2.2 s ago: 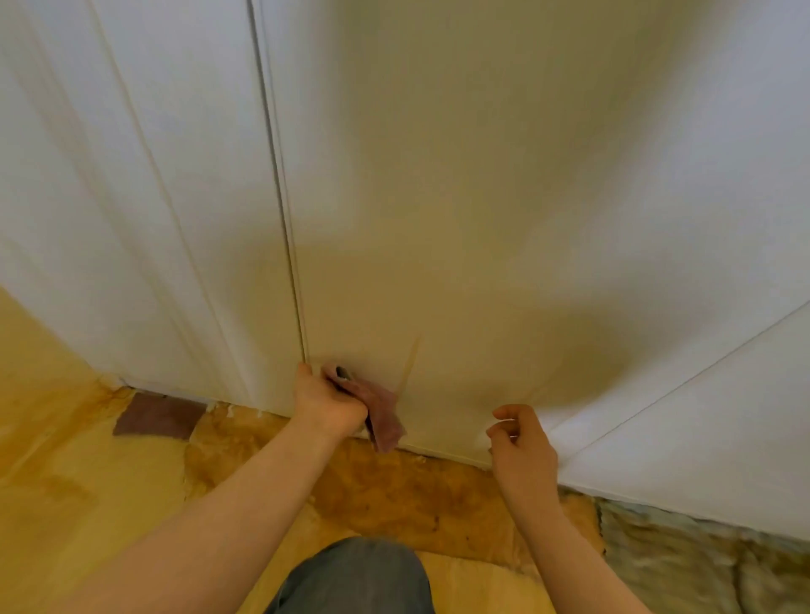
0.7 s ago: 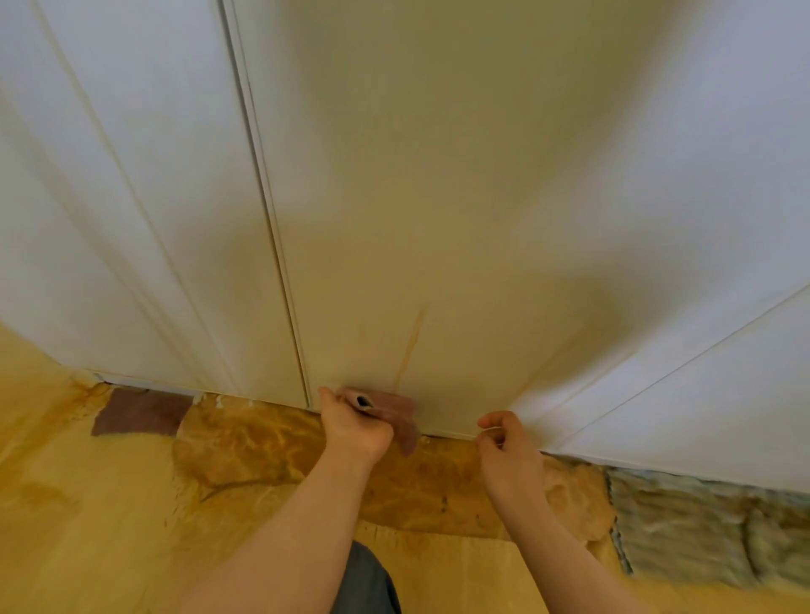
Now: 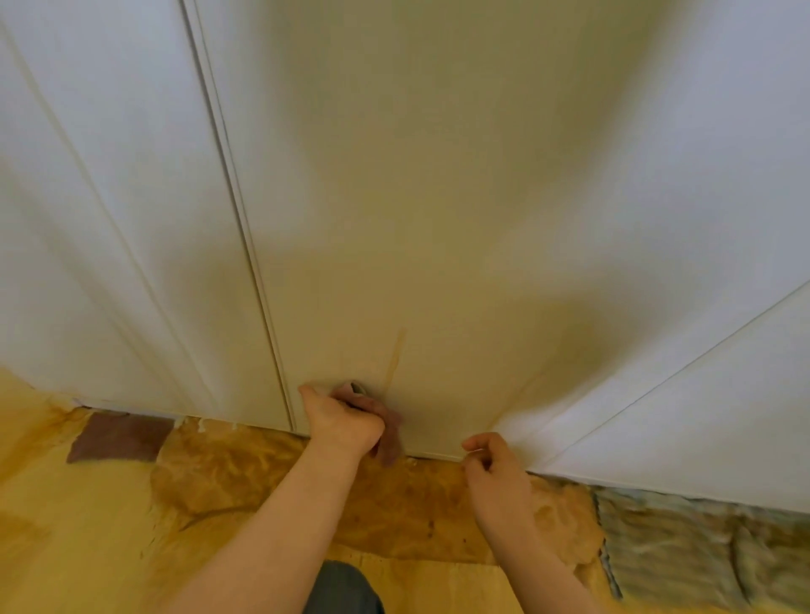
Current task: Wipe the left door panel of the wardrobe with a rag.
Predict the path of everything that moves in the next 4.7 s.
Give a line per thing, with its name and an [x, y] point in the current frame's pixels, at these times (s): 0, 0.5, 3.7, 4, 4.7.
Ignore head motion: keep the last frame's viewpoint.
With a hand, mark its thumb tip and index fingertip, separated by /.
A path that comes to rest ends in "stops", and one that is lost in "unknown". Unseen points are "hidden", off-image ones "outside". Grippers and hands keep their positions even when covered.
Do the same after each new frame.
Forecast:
pink and gray rag: [376, 415] [358, 388] hidden [440, 407] [587, 336]
left hand: [304, 375]/[341, 391] [279, 335]/[319, 344] unknown
right hand: [470, 454]/[459, 444] [470, 413]/[458, 400] [497, 476]/[484, 466] [520, 458]/[505, 445] [637, 440]/[624, 421]

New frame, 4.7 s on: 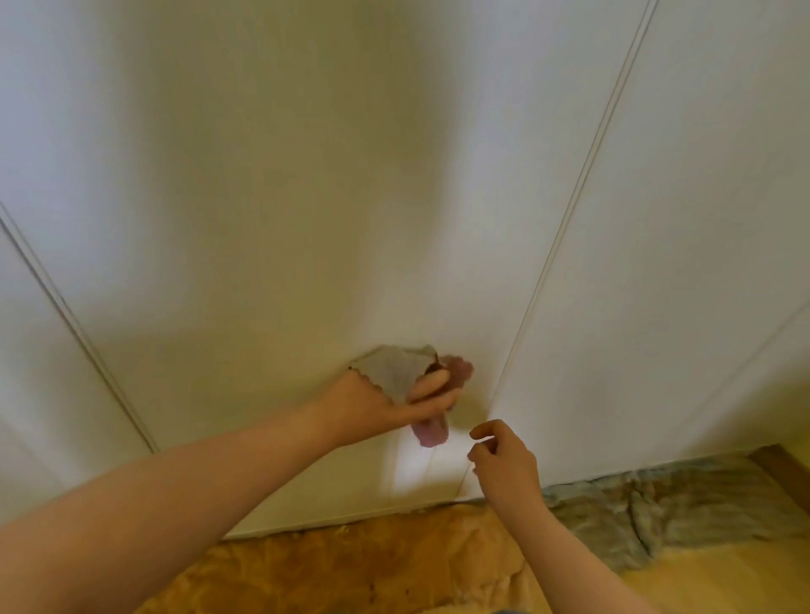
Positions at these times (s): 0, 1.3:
pink and gray rag: [415, 380] [478, 363]
left hand: [446, 441]/[433, 405] [450, 392]/[498, 380]
right hand: [479, 448]/[466, 436] [518, 451]/[509, 438]

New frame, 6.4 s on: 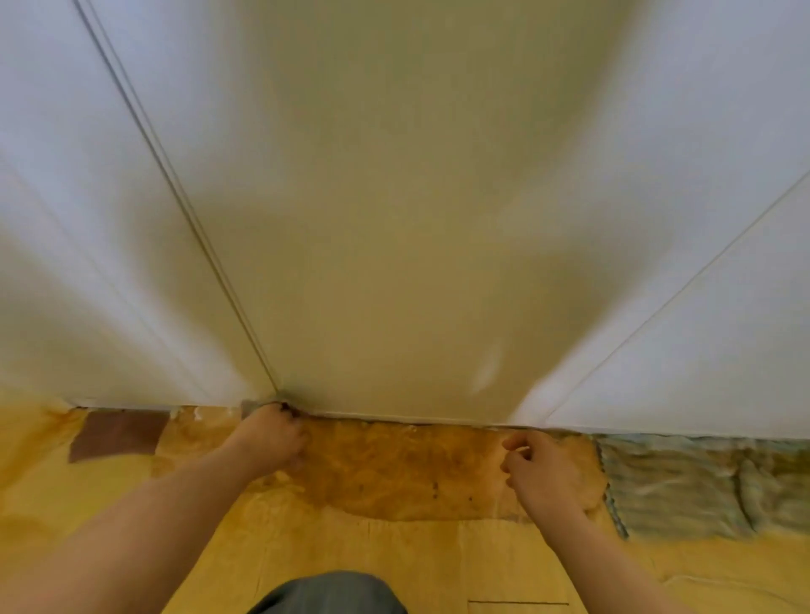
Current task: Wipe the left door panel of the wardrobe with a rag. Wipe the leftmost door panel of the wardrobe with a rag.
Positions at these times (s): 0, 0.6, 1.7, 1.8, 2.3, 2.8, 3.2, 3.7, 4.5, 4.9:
pink and gray rag: [273, 410] [670, 230] hidden hidden hidden hidden hidden hidden hidden hidden
left hand: [306, 447]/[301, 435] [651, 171]/[655, 185] unknown
right hand: [510, 454]/[497, 448] [726, 154]/[703, 171] unknown

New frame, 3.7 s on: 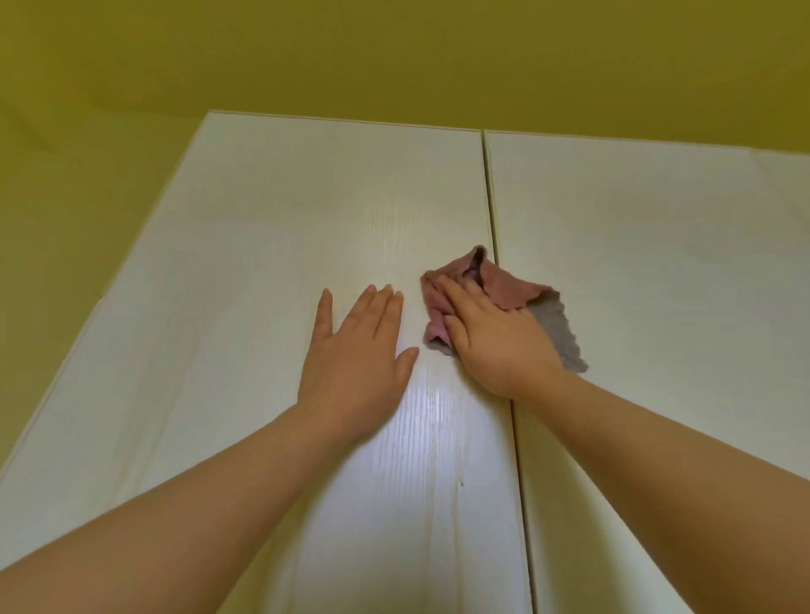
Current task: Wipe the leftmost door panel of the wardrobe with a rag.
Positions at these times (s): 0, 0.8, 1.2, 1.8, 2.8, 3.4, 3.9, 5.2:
pink and gray rag: [496, 306] [483, 345] [446, 326] [311, 299] [159, 301] [179, 250] [208, 264] [241, 335]
left hand: [411, 331]/[396, 275] [403, 341]/[387, 285] [357, 343]/[358, 277] [182, 289]/[195, 242] [114, 322]/[105, 312] [114, 327]/[95, 329] [113, 321]/[99, 266] [147, 323]/[143, 262]
right hand: [446, 304]/[443, 262] [419, 368]/[402, 328] [395, 332]/[383, 293] [246, 292]/[259, 254] [94, 330]/[83, 305] [133, 265]/[111, 233] [143, 264]/[142, 230] [175, 351]/[170, 298]

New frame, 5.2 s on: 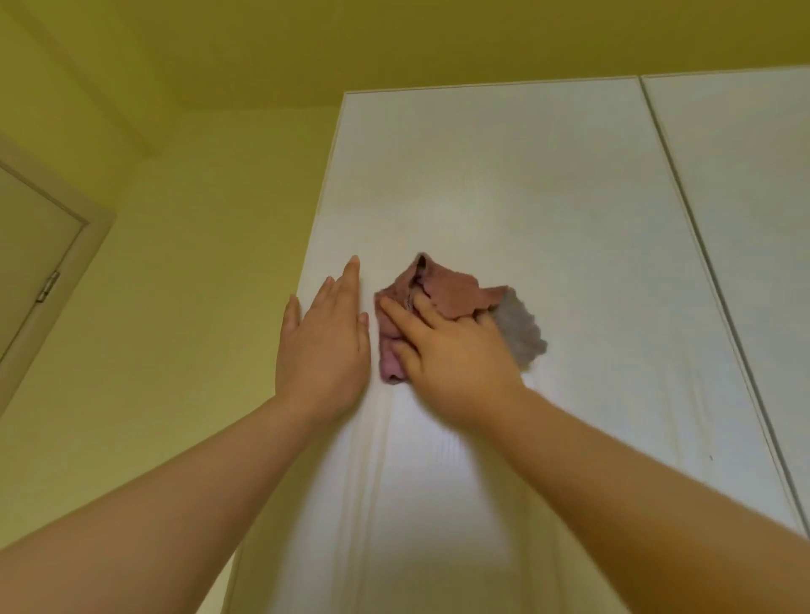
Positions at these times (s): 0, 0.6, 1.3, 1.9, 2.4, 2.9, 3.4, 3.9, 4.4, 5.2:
pink and gray rag: [449, 311] [454, 290] [436, 334] [472, 328] [549, 334] [515, 348] [575, 341] [683, 349] [698, 373] [704, 377]
left hand: [357, 304]/[346, 246] [331, 356]/[328, 305] [320, 390]/[325, 324] [321, 382]/[329, 337] [424, 324]/[417, 276] [414, 333]/[415, 290] [445, 355]/[462, 299] [606, 396]/[571, 322] [628, 401]/[569, 325] [587, 387]/[572, 326]
right hand: [393, 329]/[378, 279] [397, 301]/[380, 291] [374, 356]/[355, 321] [419, 334]/[397, 317] [465, 343]/[471, 304] [453, 365]/[447, 314] [520, 349]/[508, 303] [607, 357]/[603, 303] [630, 388]/[615, 343] [630, 386]/[627, 321]

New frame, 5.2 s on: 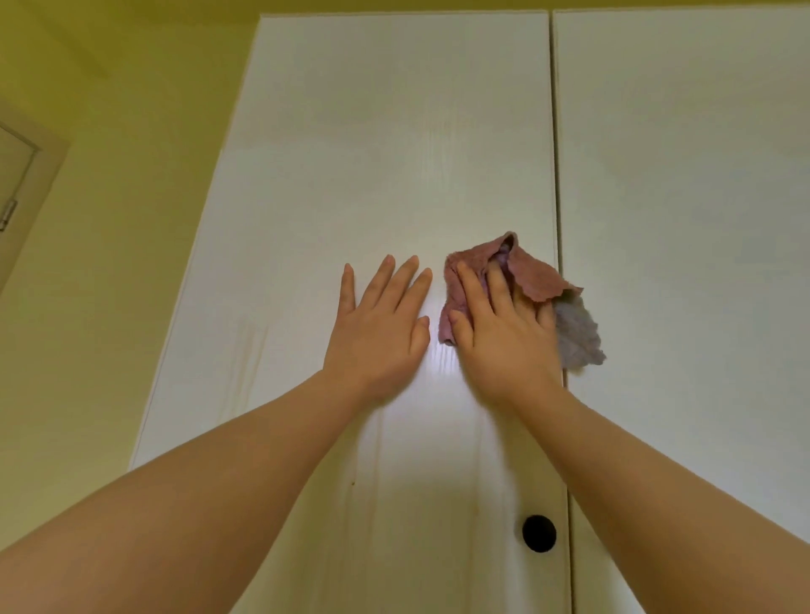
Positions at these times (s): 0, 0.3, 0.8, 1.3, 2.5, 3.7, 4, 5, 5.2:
pink and gray rag: [516, 297] [512, 287] [441, 277] [308, 317] [264, 328] [248, 398] [280, 401] [315, 342] [357, 423]
left hand: [424, 303]/[426, 254] [420, 299]/[428, 252] [320, 314]/[337, 281] [222, 310]/[242, 279] [206, 338]/[226, 320] [265, 428]/[288, 389] [297, 435]/[320, 395] [331, 363]/[344, 329] [366, 459]/[403, 422]
right hand: [459, 303]/[468, 251] [451, 290]/[461, 239] [373, 279]/[387, 230] [253, 341]/[257, 308] [228, 346]/[224, 274] [417, 349]/[406, 308] [419, 353]/[409, 316] [459, 355]/[440, 318] [475, 380]/[459, 355]

